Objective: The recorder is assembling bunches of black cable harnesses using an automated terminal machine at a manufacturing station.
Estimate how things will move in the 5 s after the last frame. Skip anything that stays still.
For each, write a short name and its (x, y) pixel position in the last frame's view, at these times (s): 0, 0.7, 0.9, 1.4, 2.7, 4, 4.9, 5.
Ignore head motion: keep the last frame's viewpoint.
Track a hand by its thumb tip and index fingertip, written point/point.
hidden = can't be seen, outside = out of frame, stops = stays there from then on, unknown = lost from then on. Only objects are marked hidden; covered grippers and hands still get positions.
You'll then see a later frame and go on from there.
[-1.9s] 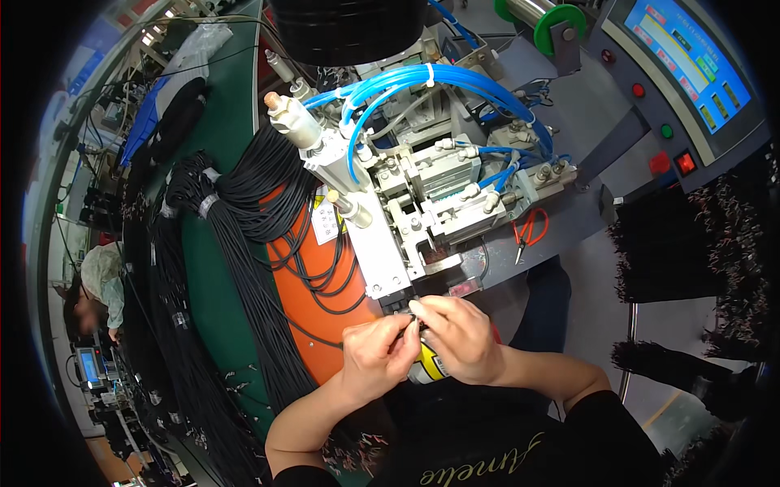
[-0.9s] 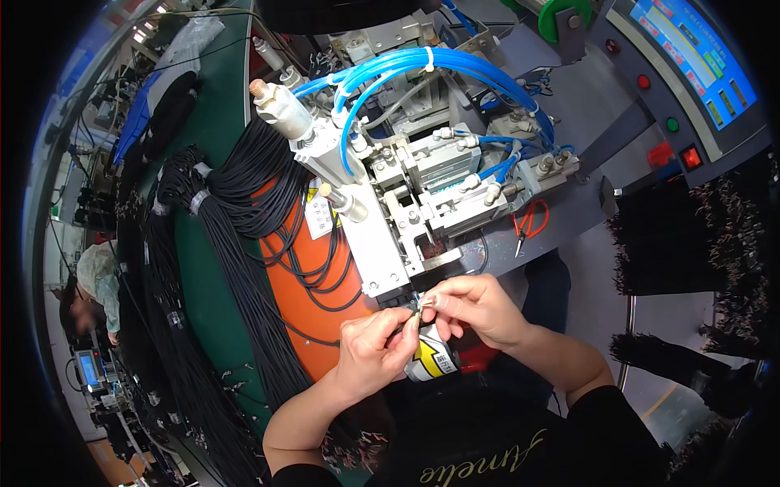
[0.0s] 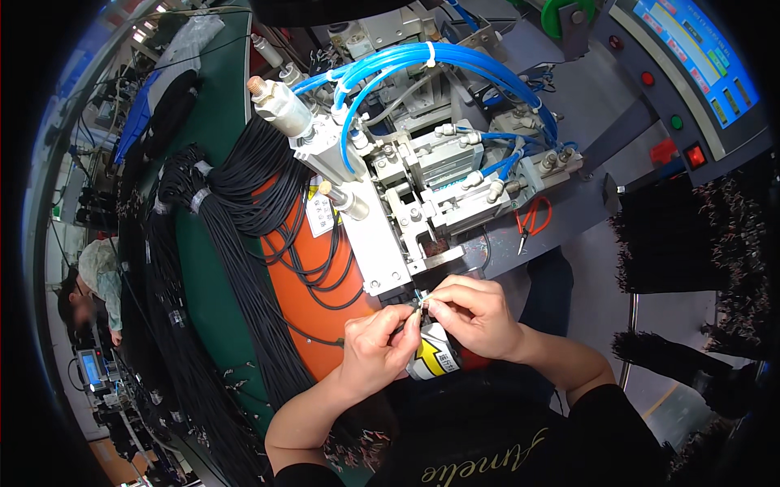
bundle of black cables: (245, 282) (245, 282) (245, 282) (245, 282) (245, 282) (251, 317) (282, 307) (279, 305)
left hand: (416, 318)/(413, 316) (416, 320)/(414, 315) (412, 319)/(416, 310) (406, 319)/(413, 295) (407, 329)/(421, 297) (242, 245)/(244, 234) stops
right hand: (432, 307)/(430, 302) (432, 308)/(430, 305) (434, 302)/(436, 298) (436, 299)/(438, 293) (430, 296)/(436, 291) (306, 391)/(300, 345) (287, 293)/(297, 266) (285, 287)/(292, 262)

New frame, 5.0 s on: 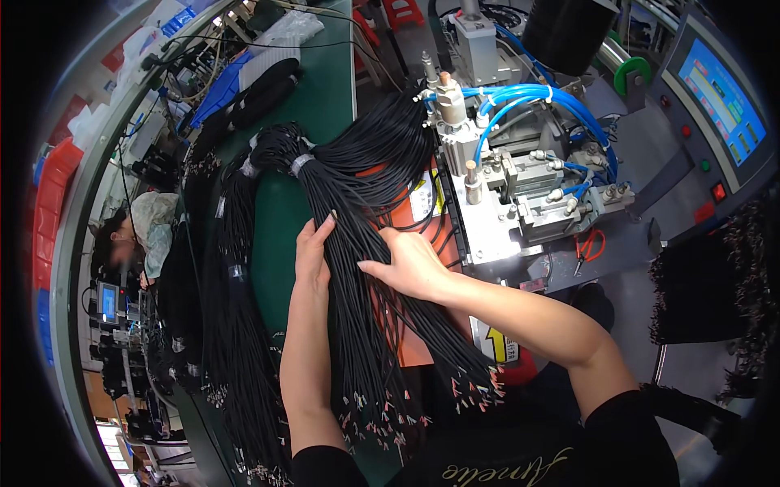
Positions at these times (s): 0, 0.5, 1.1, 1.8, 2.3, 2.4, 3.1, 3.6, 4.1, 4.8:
bundle of black cables: (366, 274) (376, 269) (377, 255) (384, 245) (388, 242) (390, 241) (387, 242) stops
left hand: (333, 217)/(332, 210) (326, 221)/(317, 212) (457, 320)/(467, 305) (473, 338)/(481, 303) (485, 320)/(483, 297) (487, 324)/(483, 303) (480, 328)/(480, 306) (472, 339)/(483, 306) (477, 319)/(490, 290) (478, 321)/(495, 292)
right hand: (370, 263)/(381, 243) (464, 362)/(453, 367) (516, 305)/(492, 304) (497, 310)/(490, 308) (491, 304)/(488, 290) (499, 305)/(495, 288) (502, 304)/(489, 298) (500, 303)/(498, 297) (506, 296)/(510, 292) (507, 299)/(510, 294)

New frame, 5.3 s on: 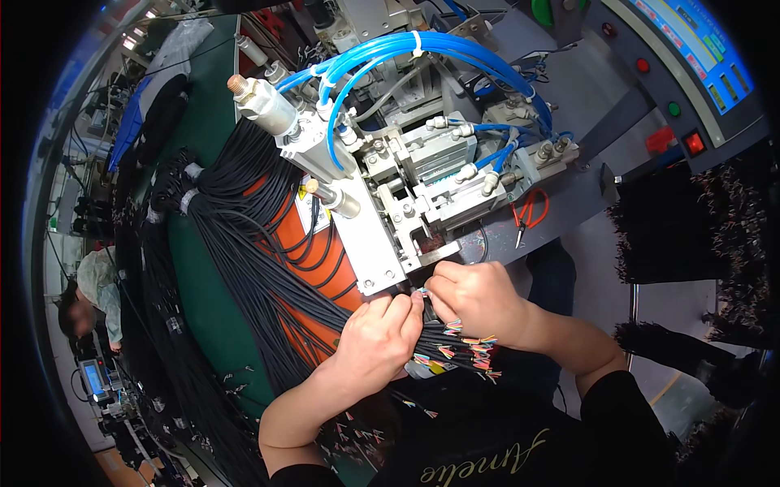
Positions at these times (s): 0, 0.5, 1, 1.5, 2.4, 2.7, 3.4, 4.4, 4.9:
right hand: (435, 295)/(440, 293) (434, 297)/(435, 290) (434, 297)/(433, 288) (440, 295)/(434, 283) (432, 286)/(435, 278) (422, 292)/(425, 291) (419, 326)/(405, 308) (413, 312)/(398, 301) (427, 303)/(409, 292)

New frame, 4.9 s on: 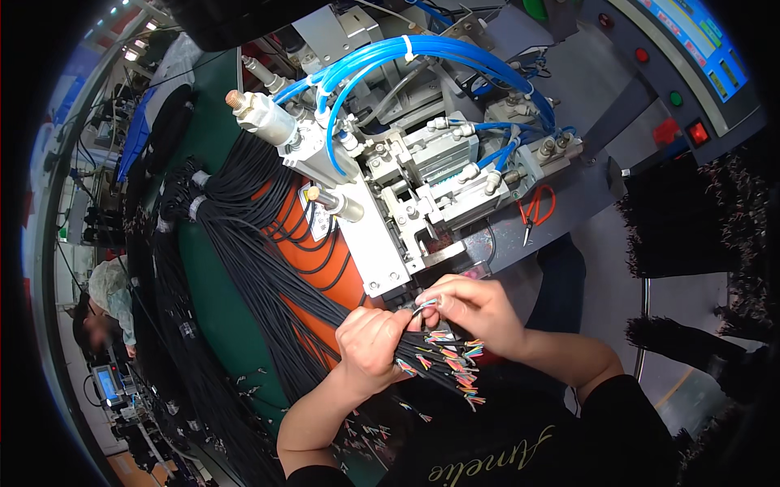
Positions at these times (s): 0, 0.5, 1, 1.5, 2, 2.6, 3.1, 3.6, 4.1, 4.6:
left hand: (421, 333)/(408, 316) (422, 328)/(410, 320) (410, 335)/(419, 300) (411, 341)/(426, 298) (410, 333)/(424, 295) (408, 342)/(410, 313) (414, 343)/(399, 313) (420, 340)/(418, 309) (422, 335)/(413, 319) (412, 344)/(408, 333)
right hand: (433, 304)/(416, 293) (431, 310)/(414, 305) (439, 299)/(452, 297) (440, 300)/(444, 295) (439, 294)/(442, 289) (432, 325)/(421, 313) (426, 308)/(412, 305) (424, 313)/(419, 304) (437, 308)/(423, 305) (431, 315)/(416, 312)

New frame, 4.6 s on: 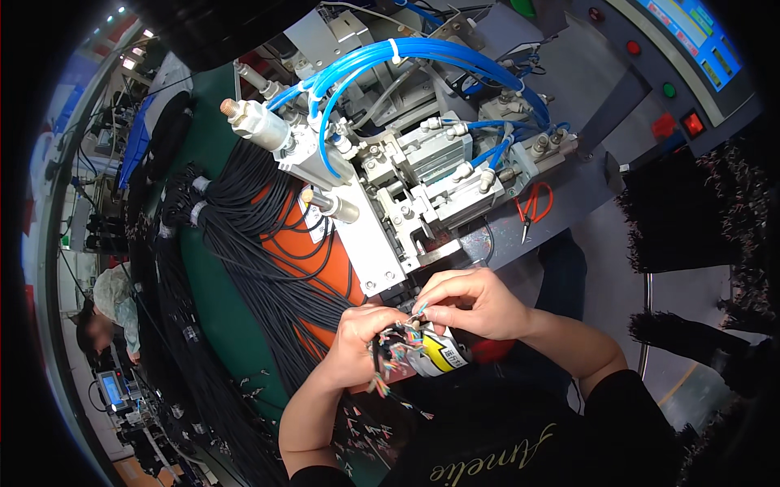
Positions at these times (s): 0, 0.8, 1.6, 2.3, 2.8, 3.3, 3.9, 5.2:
left hand: (411, 343)/(407, 332) (411, 334)/(419, 299) (414, 340)/(426, 301) (410, 334)/(422, 294) (385, 341)/(389, 308) (401, 347)/(400, 317) (417, 341)/(413, 319) (388, 322)/(386, 300)
right hand: (429, 313)/(414, 311) (440, 301)/(447, 296) (441, 303)/(446, 295) (439, 297)/(441, 292) (438, 291)/(439, 286) (426, 312)/(414, 305) (423, 315)/(416, 304) (683, 94)/(684, 64)

